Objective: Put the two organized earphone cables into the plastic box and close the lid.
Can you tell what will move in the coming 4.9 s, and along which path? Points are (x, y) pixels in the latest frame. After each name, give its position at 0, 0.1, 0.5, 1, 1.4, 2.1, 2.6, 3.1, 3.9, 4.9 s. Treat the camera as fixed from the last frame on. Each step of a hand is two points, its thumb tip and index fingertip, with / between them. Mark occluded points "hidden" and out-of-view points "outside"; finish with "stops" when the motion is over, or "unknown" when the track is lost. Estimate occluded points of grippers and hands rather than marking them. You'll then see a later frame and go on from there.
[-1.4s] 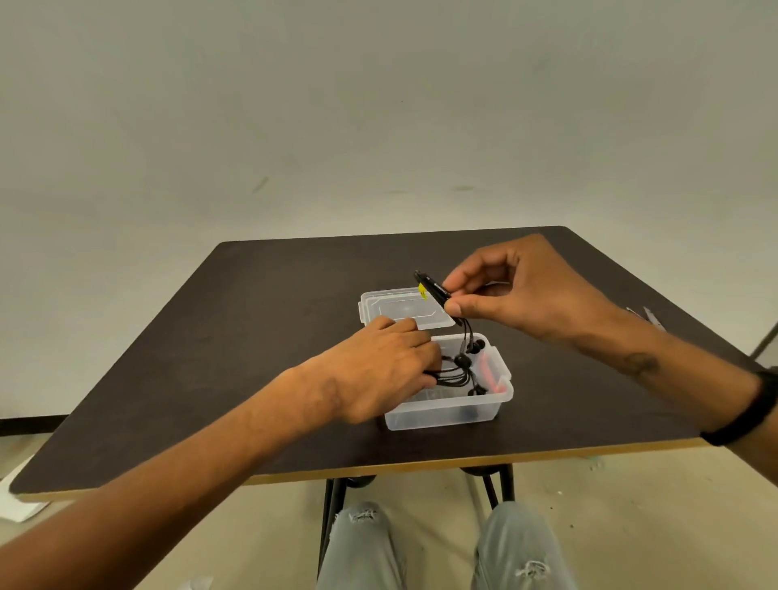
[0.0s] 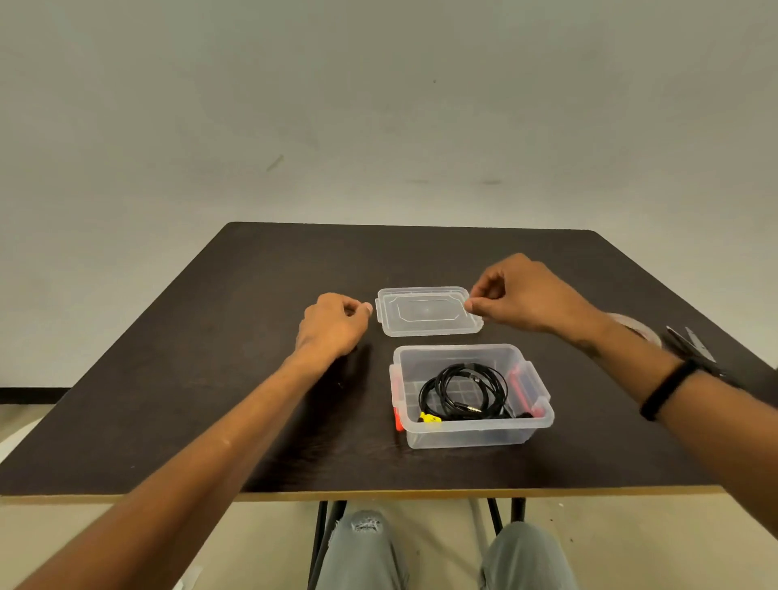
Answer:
clear plastic box with red latches: (469, 397) (469, 397) (469, 397) (469, 397) (469, 397) (469, 397) (464, 415) (459, 416) (451, 354) (407, 232)
clear plastic lid: (428, 311) (428, 310) (437, 303) (459, 283) (478, 351) (481, 386) (480, 393) (477, 386) (458, 320) (409, 213)
left hand: (366, 303)/(369, 320) (374, 300)/(374, 323) (385, 291)/(384, 315) (363, 268)/(385, 284) (378, 341)/(400, 332) (408, 379)/(399, 354) (404, 389)/(395, 364) (411, 376)/(408, 381) (415, 324)/(404, 336) (399, 236)/(372, 213)
right hand: (466, 303)/(472, 306) (472, 307)/(479, 316) (486, 299)/(490, 311) (545, 251)/(519, 280) (551, 329)/(532, 303) (555, 380)/(534, 354) (546, 391)/(533, 369) (538, 393)/(540, 382) (505, 333)/(503, 314) (438, 228)/(450, 220)

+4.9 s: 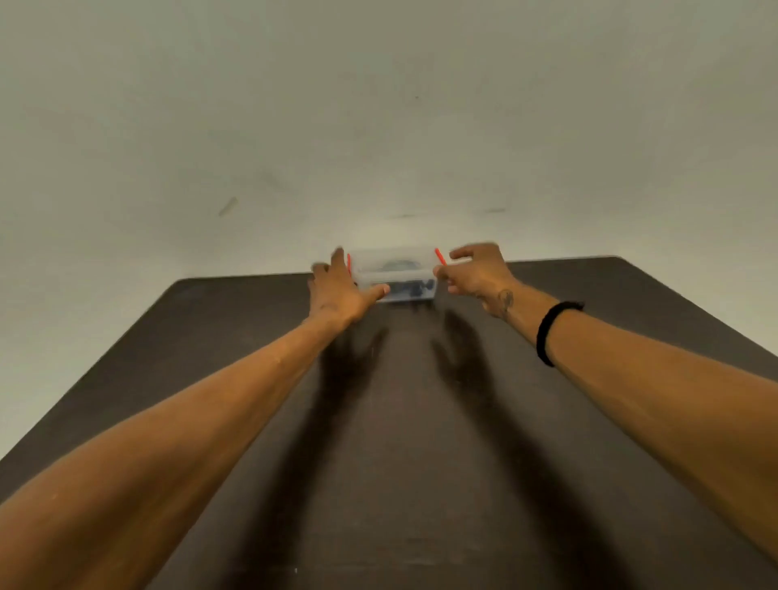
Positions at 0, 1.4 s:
clear plastic box with red latches: (394, 280) (467, 306)
clear plastic lid: (394, 259) (470, 283)
left hand: (384, 287)/(348, 259) outside/(749, 342)
right hand: (432, 273)/(447, 260) outside

